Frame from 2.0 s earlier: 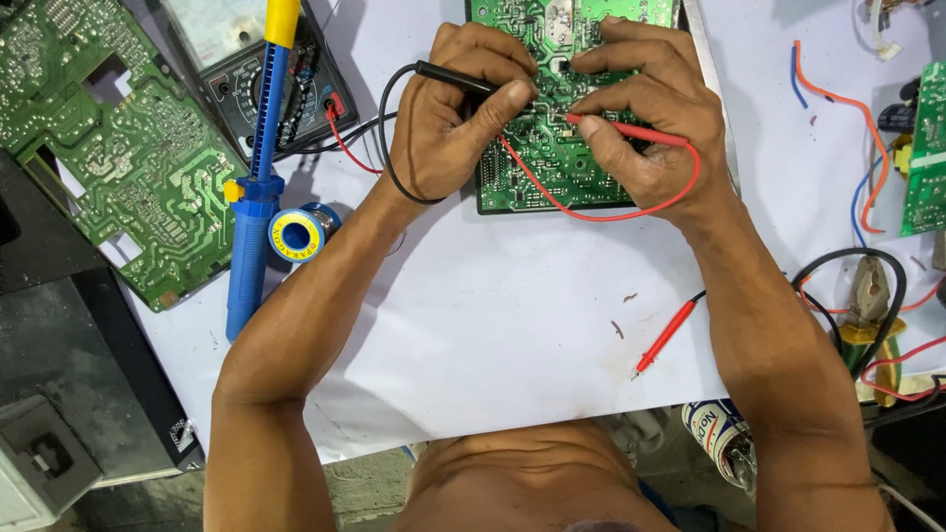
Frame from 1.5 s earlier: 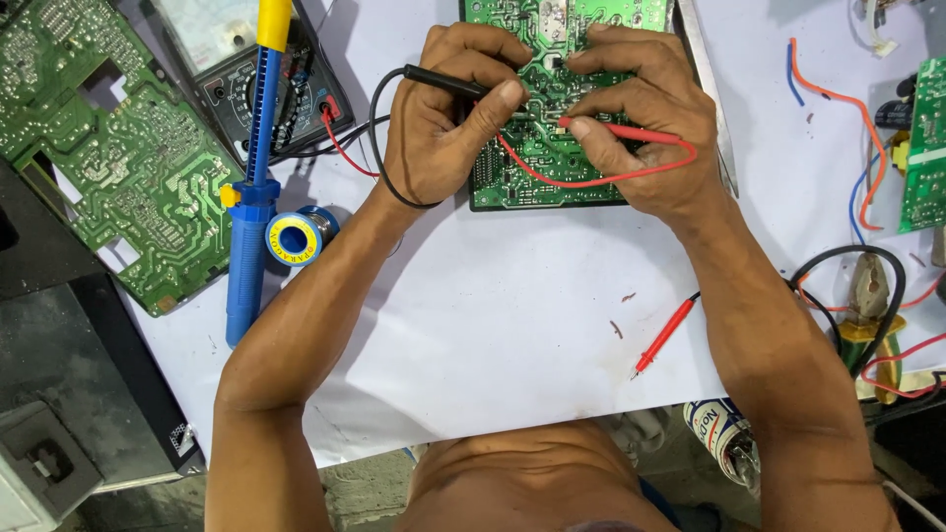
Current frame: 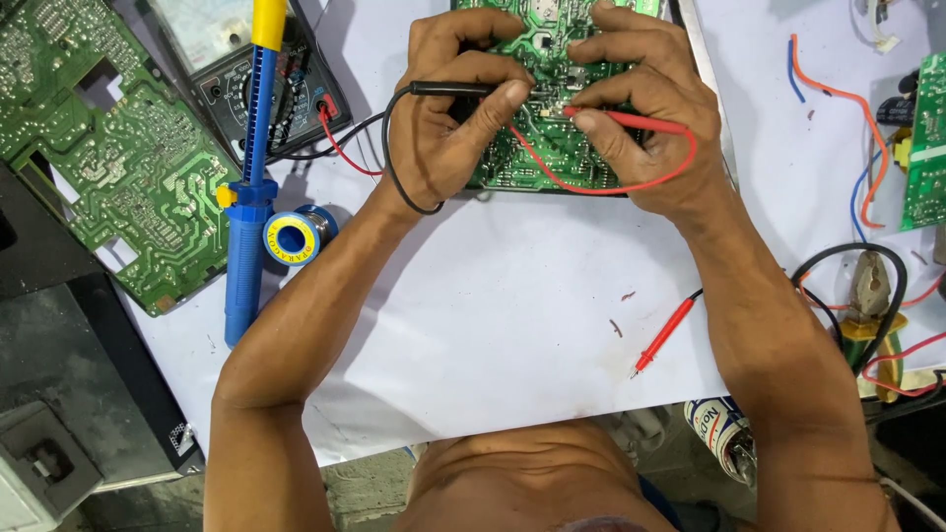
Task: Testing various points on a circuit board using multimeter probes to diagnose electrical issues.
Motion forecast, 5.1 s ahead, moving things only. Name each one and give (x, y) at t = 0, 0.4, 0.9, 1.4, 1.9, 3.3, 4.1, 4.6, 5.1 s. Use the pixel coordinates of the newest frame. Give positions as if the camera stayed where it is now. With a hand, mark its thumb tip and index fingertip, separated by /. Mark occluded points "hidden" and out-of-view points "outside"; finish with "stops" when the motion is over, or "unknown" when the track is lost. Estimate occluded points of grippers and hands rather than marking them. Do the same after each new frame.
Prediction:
black multimeter probe: (454, 89) (465, 112) (486, 120) (485, 117) (482, 113) (498, 134) (503, 132) (506, 129) (510, 125)
red multimeter probe with red lead: (627, 120) (651, 86) (648, 94) (660, 93) (638, 134) (655, 113) (656, 111) (656, 111) (667, 102)
green circuit board in black tray: (565, 87) (554, 79) stops
left hand: (517, 87)/(530, 84) (533, 105)/(543, 99) (548, 121)/(557, 113) (547, 116)/(557, 113) (544, 112)/(554, 105) (562, 122)/(569, 96) (567, 121)/(573, 92) (568, 116)/(575, 86) (567, 112)/(574, 78)
right hand: (578, 108)/(572, 104) (607, 70)/(608, 56) (601, 87)/(594, 93) (602, 94)/(603, 86) (587, 124)/(592, 112) (605, 98)/(607, 91) (602, 97)/(606, 86) (604, 95)/(606, 82) (618, 78)/(620, 74)

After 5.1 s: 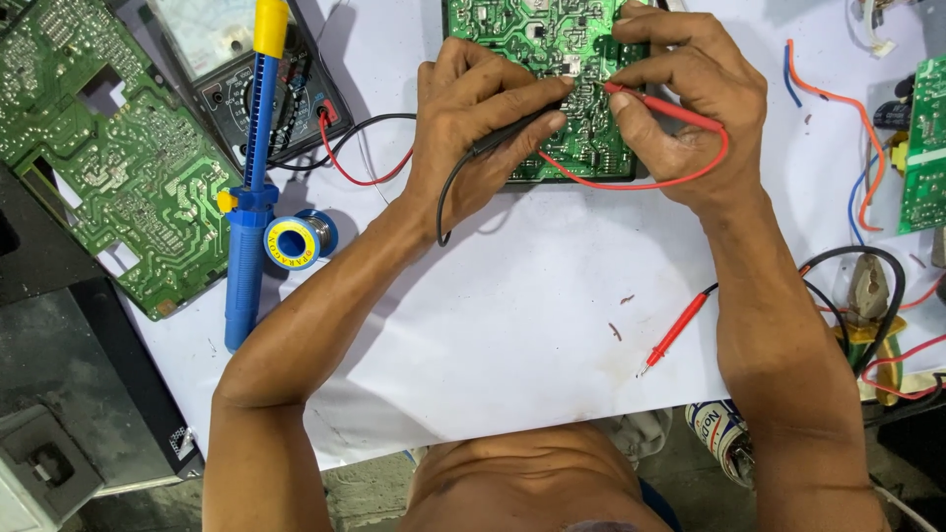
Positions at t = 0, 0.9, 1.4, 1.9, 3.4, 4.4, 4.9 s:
black multimeter probe: (508, 130) (506, 128) (507, 125) (508, 122) (489, 120) stops
green circuit board in black tray: (547, 78) (547, 78) (545, 79) (547, 79) (520, 70) stops
left hand: (565, 117)/(571, 83) (564, 116)/(571, 79) (562, 106)/(570, 72) (563, 108)/(571, 70) (549, 117)/(555, 85) stops
right hand: (614, 83)/(617, 79) (611, 79)/(616, 74) (610, 75)/(612, 67) (607, 76)/(610, 63) (600, 99)/(600, 93) (600, 101)/(597, 92) (596, 109)/(593, 101)

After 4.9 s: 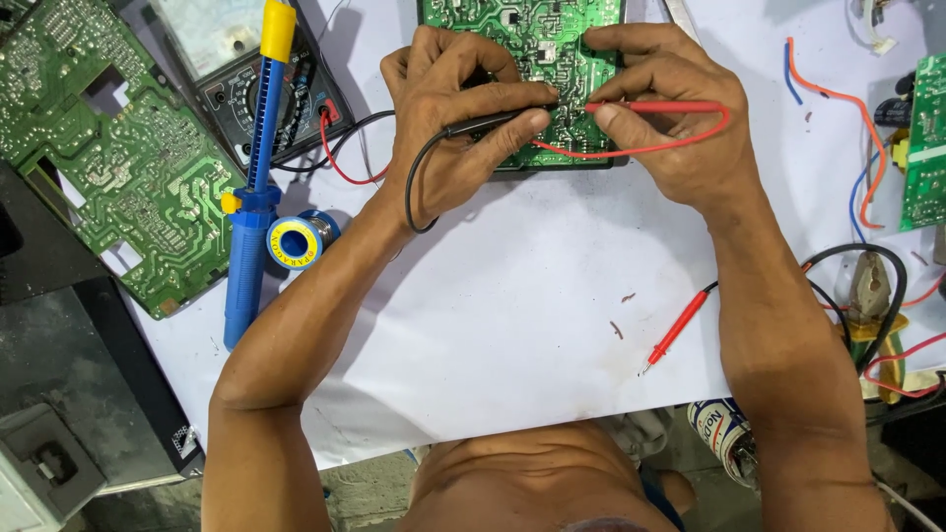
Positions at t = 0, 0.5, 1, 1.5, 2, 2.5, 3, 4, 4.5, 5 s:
right hand: (597, 107)/(594, 98) (597, 105)/(594, 97) (605, 108)/(600, 104) (598, 107)/(594, 102) (603, 108)/(598, 104) (599, 107)/(596, 101) (611, 98)/(604, 94) (606, 89)/(606, 84) (602, 104)/(600, 98) (603, 101)/(599, 97)

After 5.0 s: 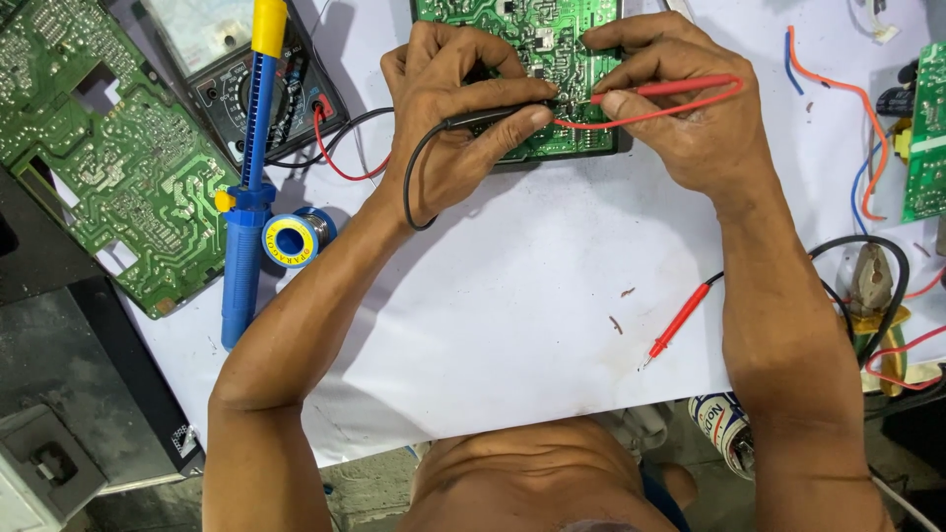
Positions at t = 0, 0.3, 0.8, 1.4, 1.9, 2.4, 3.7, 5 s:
black multimeter probe: (483, 115) (484, 116) (475, 107) (445, 98) (427, 131) (464, 167) (424, 150) (427, 144)
red multimeter probe with red lead: (661, 89) (661, 87) (652, 92) (648, 87) (614, 129) (625, 118) (608, 127) (596, 137)
left hand: (547, 113)/(556, 91) (547, 113)/(556, 92) (537, 104)/(546, 96) (507, 93)/(516, 89) (485, 113)/(492, 97) (521, 160)/(531, 134) (482, 136)/(498, 126) (486, 133)/(496, 126)
right hand: (600, 93)/(597, 89) (598, 94)/(597, 92) (593, 95)/(588, 91) (591, 87)/(590, 83) (560, 125)/(560, 113) (571, 118)/(569, 110) (554, 122)/(552, 111) (543, 135)/(540, 127)

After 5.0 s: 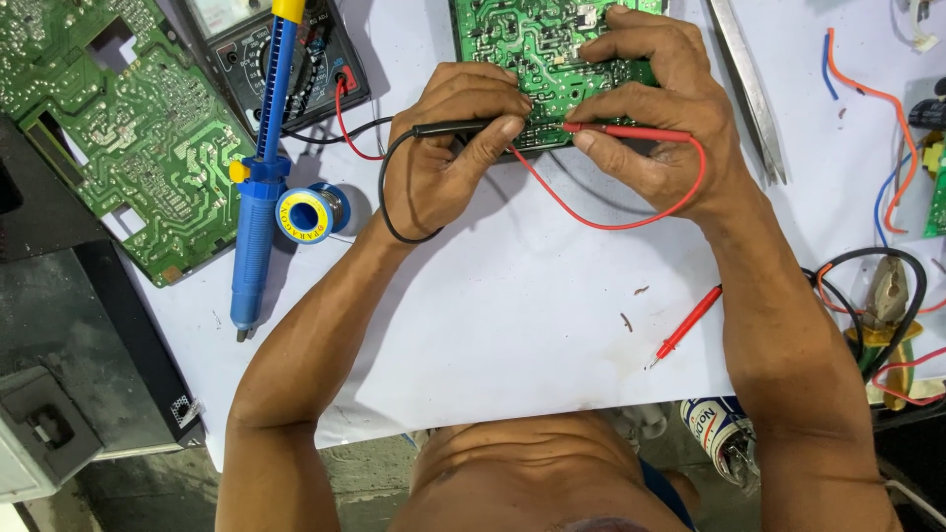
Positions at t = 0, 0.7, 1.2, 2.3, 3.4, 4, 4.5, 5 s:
black multimeter probe: (455, 127) (461, 127) (458, 124) (471, 139) (463, 140) (463, 144) (468, 141) (452, 131)
red multimeter probe with red lead: (627, 132) (634, 137) (629, 142) (635, 141) (623, 137) (621, 141) (619, 141) (604, 144)
left hand: (518, 120)/(527, 113) (519, 127)/(533, 126) (515, 128)/(532, 129) (529, 137)/(543, 127) (519, 127)/(535, 117) (519, 125)/(533, 104) (524, 121)/(534, 99) (503, 108)/(520, 100)
right hand: (572, 126)/(570, 118) (577, 131)/(575, 126) (570, 135)/(571, 132) (576, 133)/(581, 132) (567, 127)/(573, 116) (565, 131)/(567, 121) (566, 131)/(570, 120) (554, 133)/(554, 124)

